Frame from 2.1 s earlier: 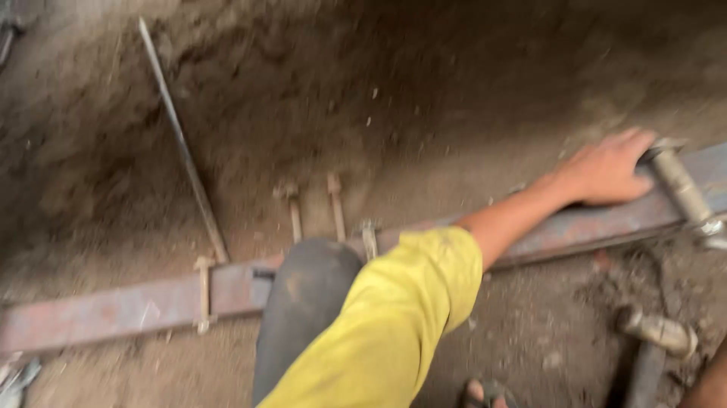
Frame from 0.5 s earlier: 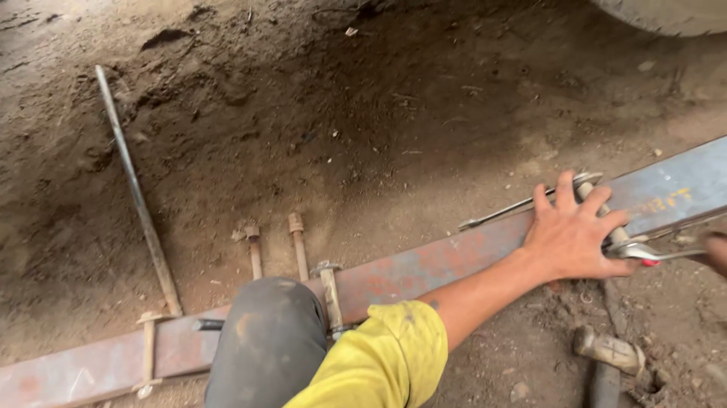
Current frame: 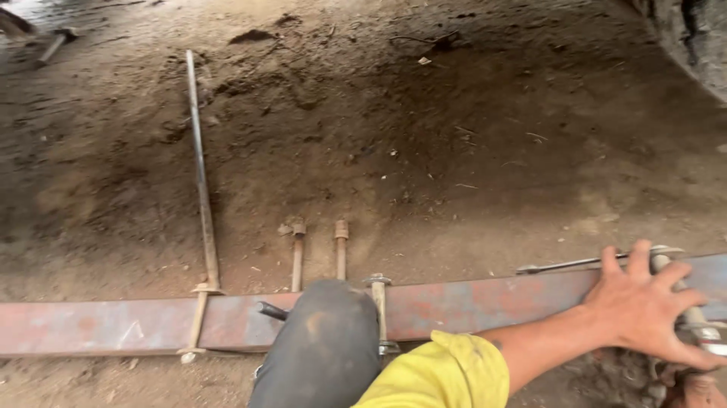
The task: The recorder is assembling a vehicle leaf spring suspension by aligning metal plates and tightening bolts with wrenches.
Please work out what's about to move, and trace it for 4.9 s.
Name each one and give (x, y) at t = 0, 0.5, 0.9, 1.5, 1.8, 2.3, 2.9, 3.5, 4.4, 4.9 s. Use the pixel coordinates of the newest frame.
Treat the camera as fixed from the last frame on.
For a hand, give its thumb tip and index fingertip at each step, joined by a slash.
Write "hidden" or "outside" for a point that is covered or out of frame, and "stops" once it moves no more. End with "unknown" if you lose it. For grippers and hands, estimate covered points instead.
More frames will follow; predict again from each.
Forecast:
combination wrench with open end: (593, 262) (598, 280) (593, 291) (592, 283) (601, 285) (594, 291) (596, 272) (587, 286) (578, 283) (590, 284)
left hand: (697, 373)/(690, 308) (719, 385)/(719, 320) (725, 404)/outside (726, 397)/(723, 335) (726, 404)/outside (707, 398)/(715, 342) (719, 399)/(714, 336) (710, 399)/(706, 335) (639, 296)/(630, 294) (651, 291)/(642, 284)

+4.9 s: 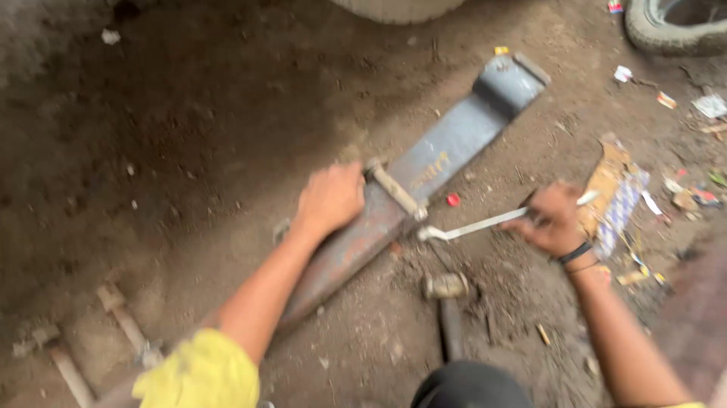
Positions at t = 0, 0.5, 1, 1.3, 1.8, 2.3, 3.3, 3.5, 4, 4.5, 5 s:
long offset ring wrench: (509, 215) (494, 191) (505, 197) (515, 190) (512, 194) (511, 191) (531, 139) (524, 142) (512, 179) (495, 170) (485, 260)
combination wrench with open end: (324, 198) (335, 194) (328, 206) (326, 211) (321, 222) (339, 191) (333, 198) (328, 198) (313, 216) (268, 171) (54, 390)
left hand: (359, 180)/(354, 177) (356, 183)/(370, 166) (349, 205)/(358, 171) (345, 215)/(355, 175) (351, 222)/(360, 185) (364, 190)/(363, 171) (345, 207)/(342, 189) (343, 210)/(338, 190) (335, 229)/(323, 205) (280, 184)/(289, 155) (126, 374)/(142, 370)
right hand: (501, 224)/(526, 214) (479, 205)/(491, 195) (483, 187)/(504, 184) (476, 187)/(508, 179) (494, 209)/(525, 186) (506, 193)/(515, 195) (567, 136)/(579, 125) (563, 137)/(571, 124) (547, 169)/(565, 155) (506, 190)/(497, 156) (463, 296)/(444, 271)

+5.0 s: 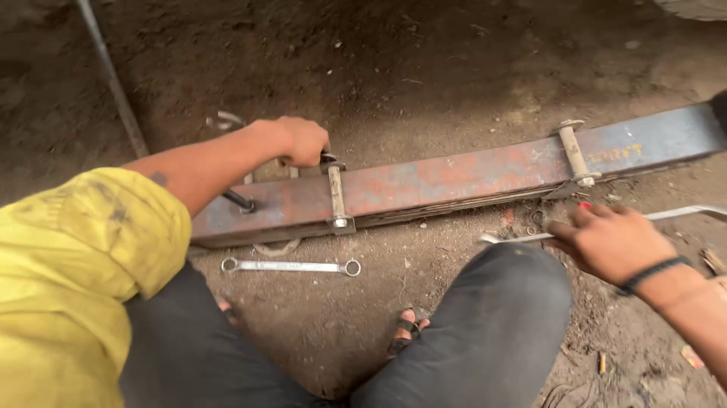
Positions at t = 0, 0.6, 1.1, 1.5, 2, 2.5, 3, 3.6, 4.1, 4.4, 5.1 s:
long offset ring wrench: (602, 227) (425, 208) (418, 207) (425, 238) (437, 202) (426, 231) (379, 209) (418, 233) (430, 202) (407, 227) (462, 211)
combination wrench with open end: (273, 138) (309, 151) (302, 169) (329, 158) (327, 166) stops
left hand: (308, 156)/(311, 163) (333, 192)/(351, 155) (336, 230)/(347, 163) (360, 220)/(363, 162) (350, 234)/(360, 179) (359, 224)/(358, 173) (356, 226)/(360, 171) (354, 222)/(357, 167) (349, 224)/(358, 185) (352, 228)/(361, 186) (345, 224)/(359, 190)
right hand: (562, 245)/(554, 222) (374, 226)/(387, 219) (390, 217)/(398, 205) (468, 263)/(480, 258) (412, 198)/(420, 201) (455, 221)/(451, 225) (404, 190)/(420, 175) (427, 232)/(432, 229) (416, 208)/(421, 202) (406, 235)/(423, 230) (472, 220)/(480, 210)

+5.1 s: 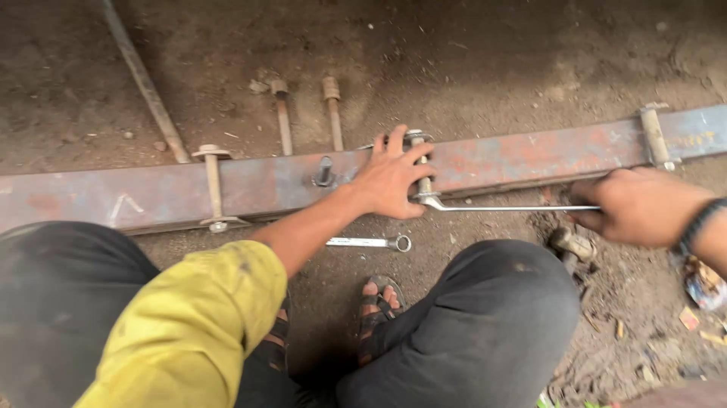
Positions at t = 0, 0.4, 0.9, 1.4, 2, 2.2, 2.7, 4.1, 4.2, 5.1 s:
long offset ring wrench: (554, 209) (520, 220) (513, 230) (532, 203) (527, 216) (472, 234) (532, 231) (540, 224) (540, 224) (594, 180)
combination wrench with open end: (390, 142) (388, 137) (378, 138) (373, 138) (364, 146) (375, 152) (365, 150) (365, 182) (358, 150) (346, 105)
left hand: (414, 214)/(429, 175) (427, 210)/(434, 170) (415, 214)/(427, 163) (417, 211)/(423, 171) (421, 215)/(422, 182) (431, 218)/(427, 184) (397, 222)/(413, 180) (396, 248)/(416, 194) (415, 216)/(425, 149) (399, 109)/(409, 96)
right hand: (571, 220)/(573, 208) (533, 225)/(538, 214) (536, 239)/(530, 225) (547, 217)/(572, 214) (555, 226)/(555, 219) (484, 235)/(483, 224) (569, 247)/(558, 232) (558, 228)/(558, 217) (555, 229)/(552, 217) (615, 194)/(629, 176)

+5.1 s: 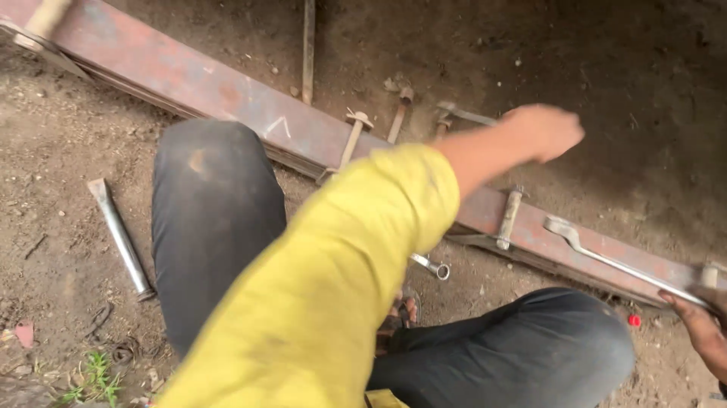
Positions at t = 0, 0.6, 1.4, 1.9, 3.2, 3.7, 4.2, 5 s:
long offset ring wrench: (647, 278) (444, 206) (436, 198) (358, 185) (411, 222) (373, 174) (373, 197) (368, 196)
combination wrench with open end: (494, 122) (312, 75) (351, 58) (308, 71) (312, 96) (317, 96) (312, 87) (299, 87)
left hand: (542, 148)/(552, 142) (342, 100)/(359, 102) (363, 115)/(373, 112) (350, 140)/(380, 104) (345, 177)/(369, 127) (351, 171)/(375, 132) (342, 181)/(371, 125) (333, 175)/(364, 126)
right hand: (662, 295)/(679, 287) (441, 213)/(450, 203) (438, 211)/(432, 192) (341, 192)/(358, 192) (366, 202)/(370, 193) (369, 196)/(376, 204) (368, 211)/(368, 200) (357, 208)/(356, 209)

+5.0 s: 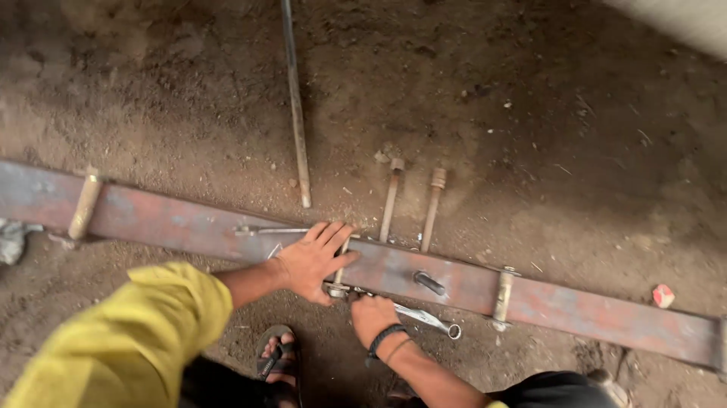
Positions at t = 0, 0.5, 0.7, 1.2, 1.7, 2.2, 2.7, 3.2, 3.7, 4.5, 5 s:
long offset ring wrench: (369, 299) (387, 288) (389, 281) (408, 317) (417, 336) (408, 333) (396, 310) (424, 331) (379, 341) (351, 329) (404, 325)
combination wrench with open end: (295, 231) (297, 223) (293, 220) (302, 229) (331, 226) (319, 213) stops
left hand: (332, 308)/(356, 255) (329, 296)/(358, 243) (327, 296)/(358, 244) (334, 295)/(369, 244) (332, 289)/(372, 240) (326, 293)/(367, 245) stops
right hand: (360, 314)/(359, 312) (398, 292)/(389, 294) (400, 283)/(383, 280) (367, 299)/(371, 299) (372, 299)/(369, 296) (360, 309)/(365, 308) (413, 309)/(407, 303) (424, 313)/(405, 310) (368, 321)/(367, 322) (360, 318)/(375, 319) (423, 323)/(410, 321)

